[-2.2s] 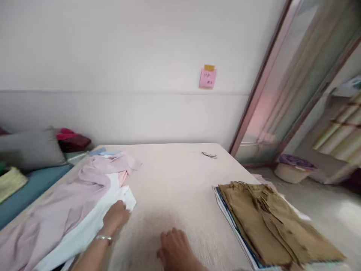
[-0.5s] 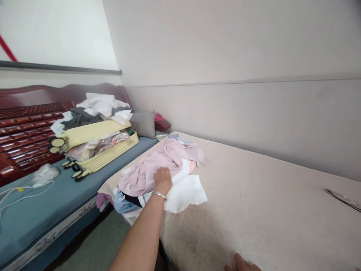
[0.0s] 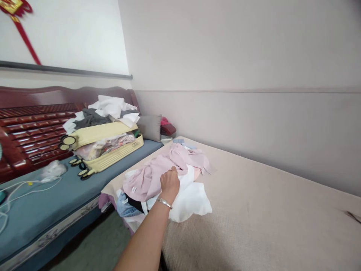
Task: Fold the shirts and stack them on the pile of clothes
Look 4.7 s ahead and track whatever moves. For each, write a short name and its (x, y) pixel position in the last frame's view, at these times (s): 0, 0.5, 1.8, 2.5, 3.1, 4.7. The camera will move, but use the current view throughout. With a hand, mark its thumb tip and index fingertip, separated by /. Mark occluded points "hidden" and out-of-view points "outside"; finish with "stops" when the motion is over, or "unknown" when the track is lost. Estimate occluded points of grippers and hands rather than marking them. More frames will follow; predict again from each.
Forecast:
pale pink striped shirt: (161, 170) (202, 202) (238, 241) (234, 241) (229, 234) (231, 235)
left hand: (172, 175)/(175, 173) (257, 270)/outside (189, 197)/(189, 198) (198, 202)/(198, 199) (190, 203)/(192, 201) (196, 203)/(197, 205)

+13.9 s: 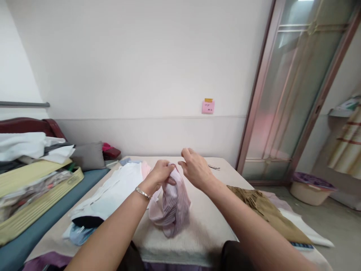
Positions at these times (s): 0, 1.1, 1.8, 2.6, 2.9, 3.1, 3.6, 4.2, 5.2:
pale pink striped shirt: (172, 202) (176, 230) (179, 222) (187, 217) (179, 222) (177, 202) (179, 156) (180, 187) (182, 192)
left hand: (176, 168)/(174, 170) (170, 198)/(169, 203) (133, 180)/(134, 186) (106, 159)/(106, 162) (123, 159)/(118, 167) (143, 145)/(139, 152) (151, 152)/(148, 158) (167, 204)/(169, 202) (157, 193)/(156, 193)
right hand: (182, 164)/(181, 162) (186, 202)/(183, 204) (214, 198)/(217, 202) unknown

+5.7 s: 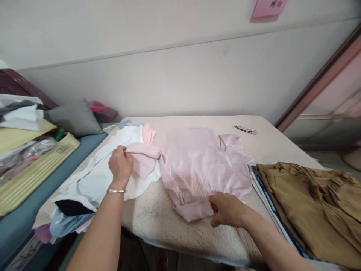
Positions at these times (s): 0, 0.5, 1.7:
right hand: (215, 225)/(216, 213) (209, 217)/(214, 209) (175, 223)/(176, 214)

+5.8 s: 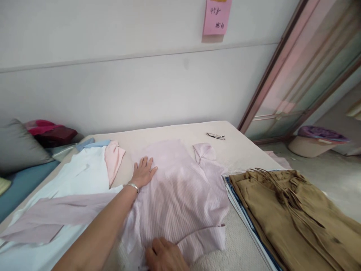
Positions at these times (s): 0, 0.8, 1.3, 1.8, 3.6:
pale pink striped shirt: (174, 196) (161, 201) (149, 195) (151, 206) (170, 190)
left hand: (155, 168)/(152, 160) (135, 241)/(139, 239) unknown
right hand: (146, 265)/(149, 259) (145, 253)/(151, 260) (26, 235)/(22, 222) (146, 150)/(147, 149) (141, 154)/(144, 151)

